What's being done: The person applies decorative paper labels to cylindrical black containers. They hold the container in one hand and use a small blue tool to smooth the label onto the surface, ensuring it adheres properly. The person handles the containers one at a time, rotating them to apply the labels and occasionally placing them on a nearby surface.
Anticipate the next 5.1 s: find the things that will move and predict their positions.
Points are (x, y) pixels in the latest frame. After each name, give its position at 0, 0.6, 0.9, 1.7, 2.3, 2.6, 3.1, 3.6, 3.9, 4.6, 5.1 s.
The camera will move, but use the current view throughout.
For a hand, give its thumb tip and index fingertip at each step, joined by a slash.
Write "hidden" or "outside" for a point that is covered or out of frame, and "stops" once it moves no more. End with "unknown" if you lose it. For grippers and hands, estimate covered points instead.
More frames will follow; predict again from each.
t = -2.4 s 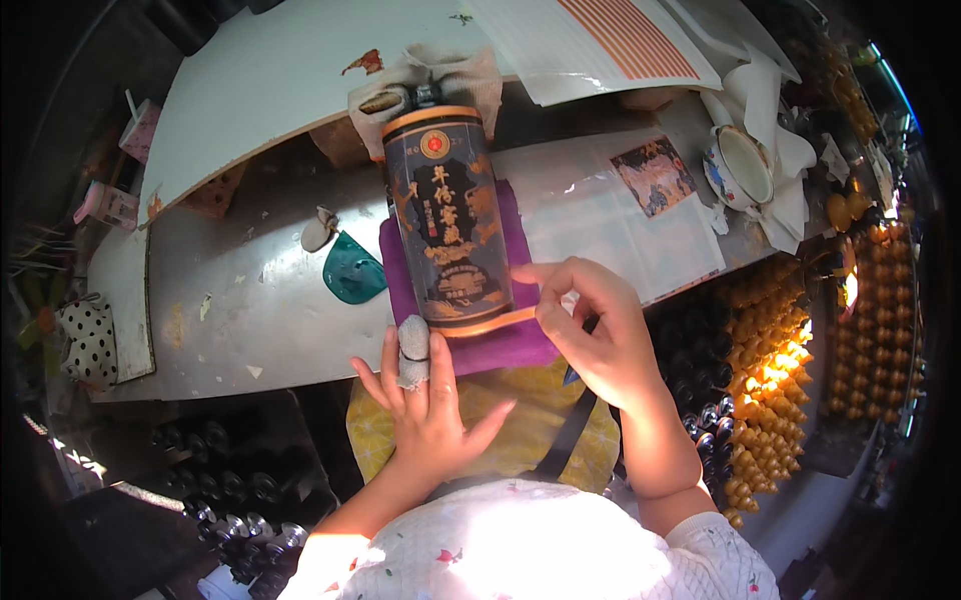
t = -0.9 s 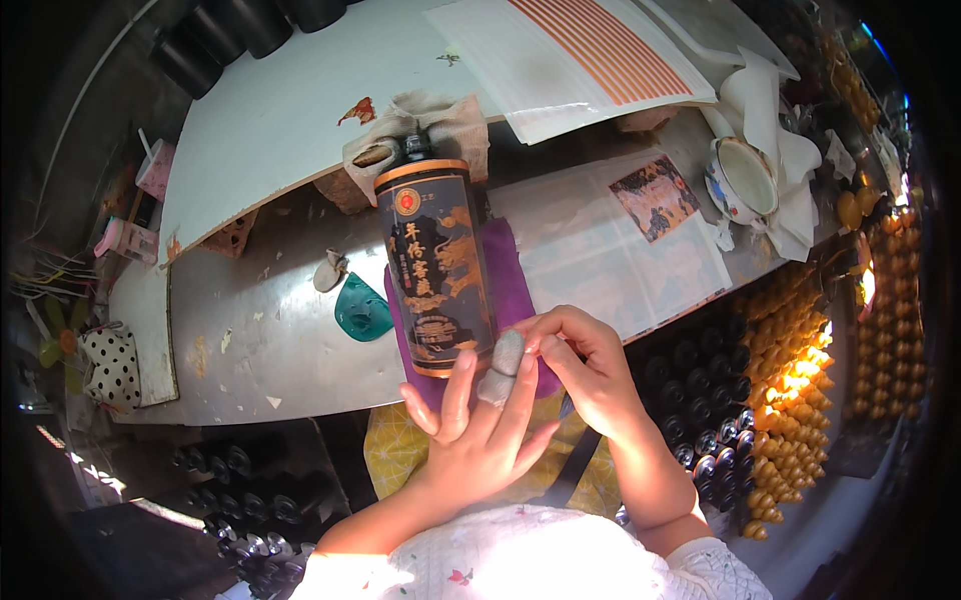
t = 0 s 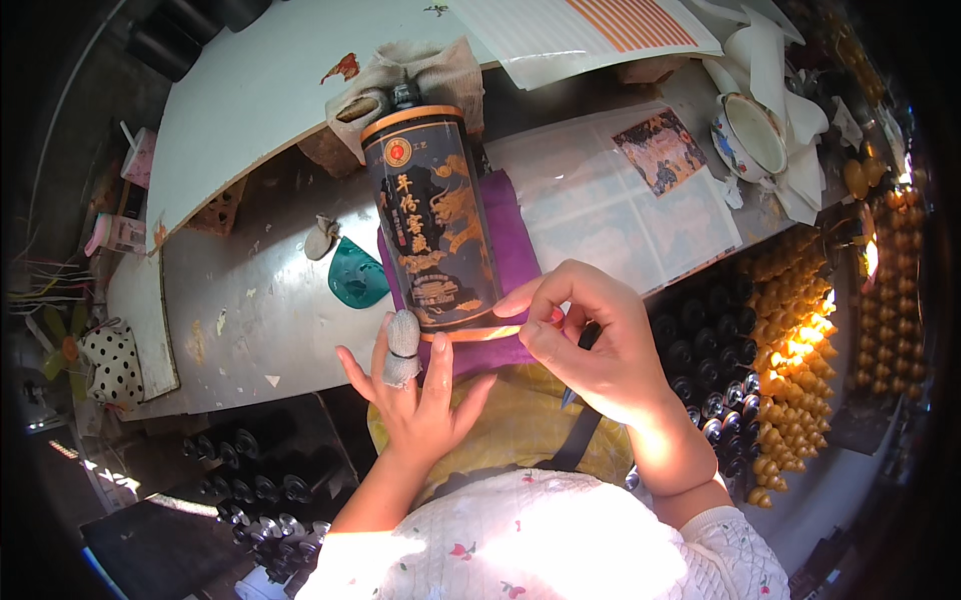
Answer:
thin orange decal strip: (478, 334) (481, 325) (484, 323) (490, 316) (465, 333) (467, 331) (460, 335) (472, 334) (476, 330) (460, 333) (458, 334)
small blue squeegee: (571, 393) (566, 369) (563, 366) (555, 370) (564, 376) (573, 372) (571, 378) (573, 384) (566, 369) hidden hidden
left hand: (485, 379)/(445, 333) (490, 377)/(449, 330) (517, 386)/(490, 345) (489, 326)/(451, 265) (461, 326)/(373, 254) (487, 386)/(401, 323) (527, 379)/(506, 329) (464, 332)/(400, 245) (452, 329)/(402, 246) (520, 381)/(514, 350) (472, 327)/(371, 241)
right hand: (522, 331)/(541, 328) (531, 309)/(543, 311) (528, 306)/(538, 307) (519, 312)/(522, 296) (518, 322)/(532, 318) (528, 311)/(540, 315) (528, 319)/(530, 313) (530, 328)/(545, 329) (522, 310)/(530, 313) (522, 309)/(521, 306) (512, 323)/(524, 319)

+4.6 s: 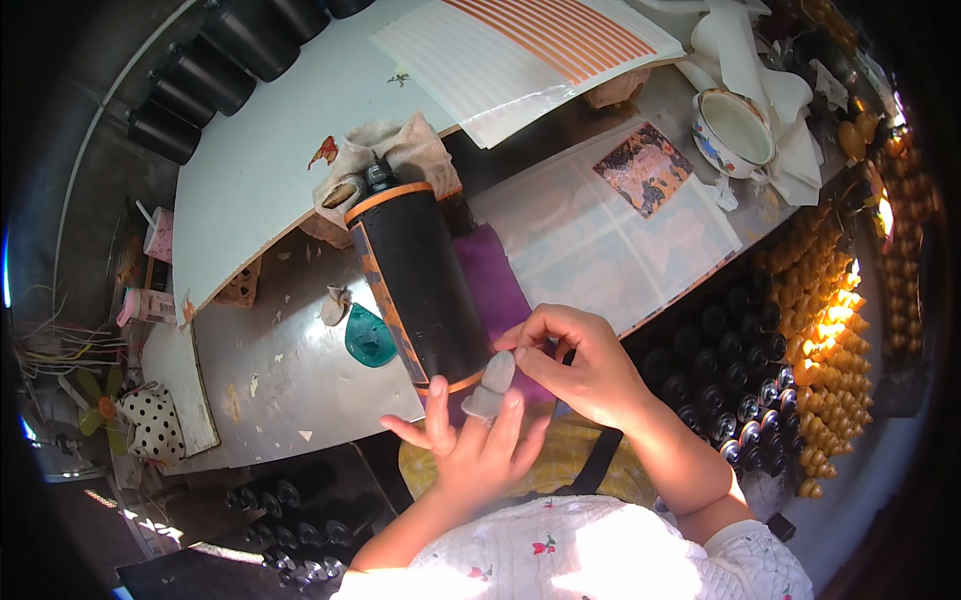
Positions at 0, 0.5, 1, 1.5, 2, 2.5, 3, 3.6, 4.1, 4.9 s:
left hand: (532, 420)/(514, 394) (478, 376)/(375, 309) (468, 379)/(383, 314) (514, 429)/(456, 390) (479, 377)/(405, 318) (471, 395)/(393, 341) (488, 421)/(428, 383) (513, 424)/(455, 383) (514, 430)/(424, 392) (484, 370)/(406, 311)
right hand: (519, 355)/(520, 351) (512, 368)/(524, 363) (512, 369)/(528, 365) (520, 354)/(532, 358) (517, 370)/(523, 359) (514, 370)/(525, 362) (522, 375)/(532, 373) (519, 375)/(527, 371) (517, 370)/(525, 366) (509, 377)/(515, 364)

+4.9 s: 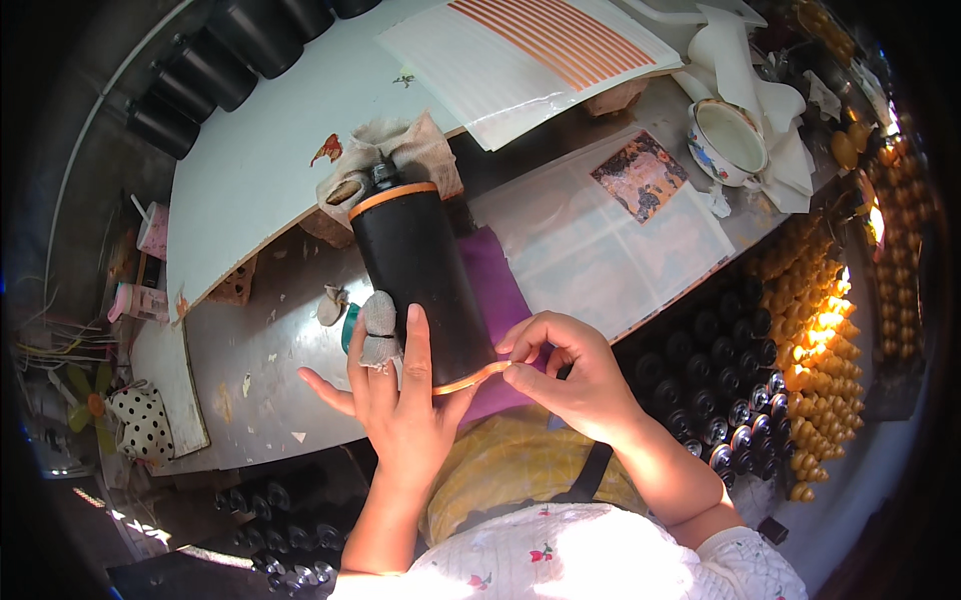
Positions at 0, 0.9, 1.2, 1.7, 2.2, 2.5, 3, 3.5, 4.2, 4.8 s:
small blue squeegee: hidden hidden (536, 420) (545, 423) (539, 431) (536, 435) hidden hidden (502, 373) (519, 369)
left hand: (482, 369)/(406, 308) (480, 369)/(388, 313) (482, 370)/(388, 314) (468, 376)/(381, 320) (513, 439)/(429, 412) (531, 431)/(504, 392) (524, 423)/(510, 387) (533, 429)/(523, 386) (464, 374)/(412, 287) (468, 379)/(376, 305)
right hand: (508, 375)/(514, 362) (504, 366)/(514, 361) (503, 365)/(513, 358) (520, 367)/(511, 342) (522, 375)/(498, 340) (520, 372)/(500, 335) (521, 378)/(499, 339) (534, 373)/(517, 332) (508, 380)/(515, 342) (525, 374)/(534, 343)

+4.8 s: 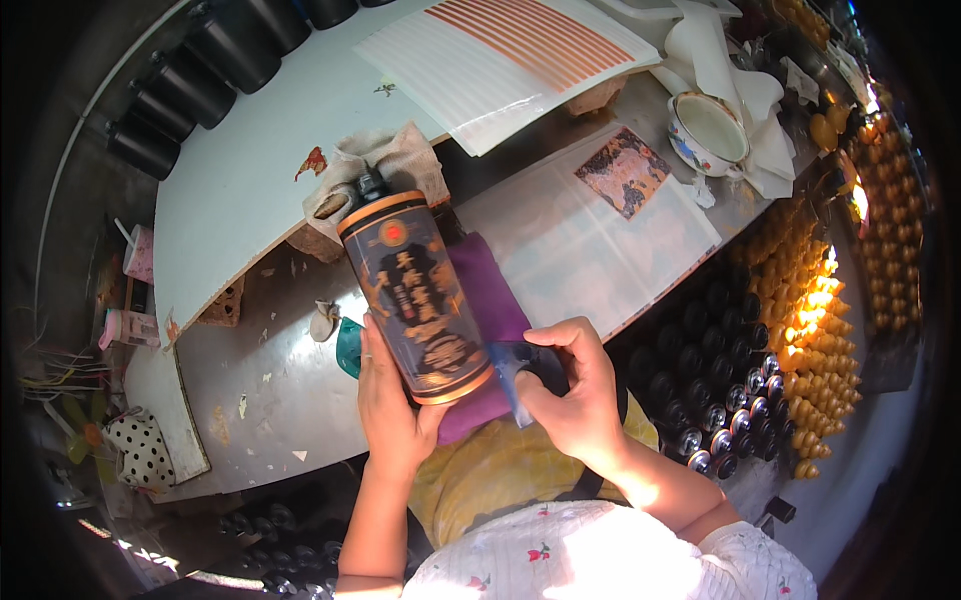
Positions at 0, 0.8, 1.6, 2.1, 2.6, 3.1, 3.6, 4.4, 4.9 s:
black bottle with gold dragon label and orange bands: (414, 295) (416, 294) (409, 296) (407, 291) (407, 292) (404, 296) (407, 293) (433, 286) (485, 384)
small blue squeegee: (518, 372) (515, 378) (517, 382) (519, 378) (519, 374) (519, 378) (519, 373) (537, 344) (674, 481)
left hand: (467, 386)/(370, 317) (488, 387)/(386, 305) (475, 392)/(368, 311) (475, 383)/(406, 313) (481, 380)/(382, 309) (474, 383)/(363, 312) (476, 385)/(365, 316) (451, 296)/(354, 240) (511, 473)/(426, 315)
right hand: (525, 376)/(531, 345) (519, 384)/(521, 350) (520, 381)/(524, 349) (521, 376)/(526, 348) (521, 374)/(526, 345) (522, 374)/(527, 348) (532, 372)/(534, 336) (512, 291)/(484, 264) (603, 474)/(644, 441)

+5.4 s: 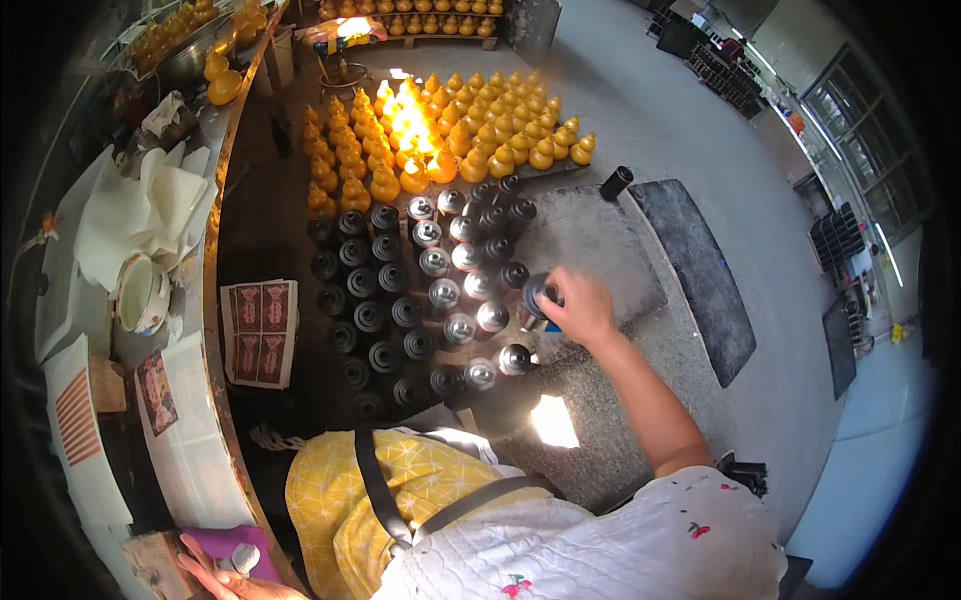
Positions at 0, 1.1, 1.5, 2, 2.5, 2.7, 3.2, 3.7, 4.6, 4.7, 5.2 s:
black bottle with gold dragon label and orange bands: (541, 300) (517, 313) (510, 363) hidden hidden hidden hidden hidden hidden hidden hidden
small blue squeegee: (551, 325) (516, 331) (517, 355) (536, 137) (82, 476) (74, 488) hidden hidden hidden hidden hidden
black and gold decal label: (156, 391) (156, 391) (156, 391) (156, 391) (156, 391) (156, 391) (156, 391) (156, 391) (156, 391) (156, 391) (178, 403)
left hand: (212, 569)/(182, 550) (228, 518)/(198, 490) (234, 502)/(178, 492) (249, 586)/(197, 599) outside outside unknown
right hand: (537, 300)/(551, 288) (515, 315)/(534, 309) (525, 336)/(547, 323) (540, 79)/(580, 62) unknown

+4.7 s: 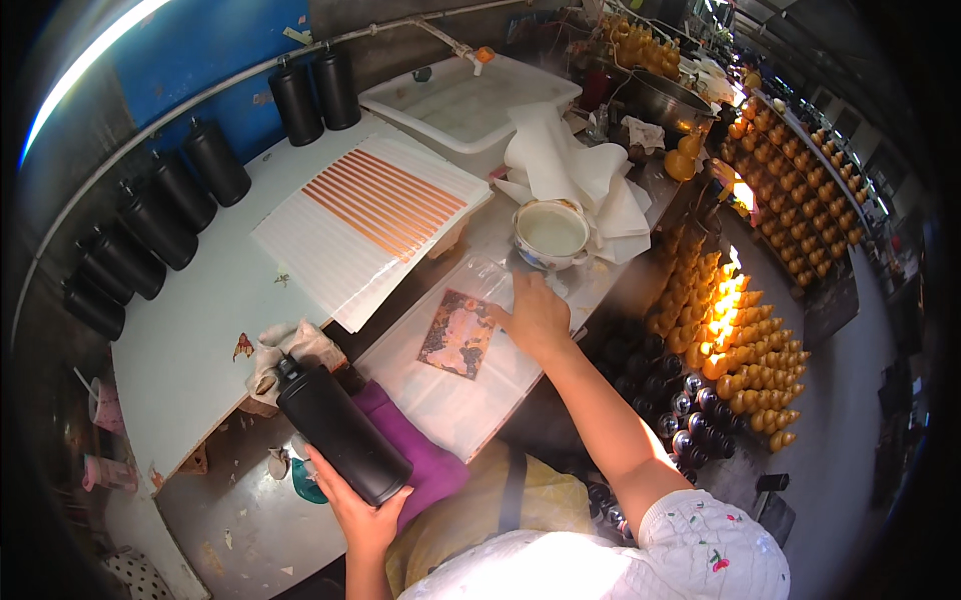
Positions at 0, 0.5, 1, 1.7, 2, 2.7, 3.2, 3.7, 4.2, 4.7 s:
small blue squeegee: hidden hidden (513, 289) (514, 294) (515, 298) (408, 452) (363, 406) hidden hidden hidden
black and gold decal label: (458, 333) (467, 311) (484, 288) (527, 229) (448, 312) (348, 495) (347, 443) stops
left hand: (410, 491)/(308, 447) (394, 482)/(287, 437) (410, 486)/(331, 454) (399, 489)/(300, 451) (409, 477)/(312, 439) (425, 506)/(305, 447) (384, 470)/(331, 429) (366, 456)/(300, 408) (328, 438)/(284, 412) (291, 419)/(298, 422)
right hand: (494, 313)/(513, 285) (489, 286)/(523, 273) (519, 250)/(517, 244) (549, 205)/(547, 203) (508, 258)/(495, 252) (352, 418)/(334, 422) (328, 382)/(312, 364) (363, 432)/(328, 379) (351, 393)/(347, 378) (342, 375)/(347, 371)

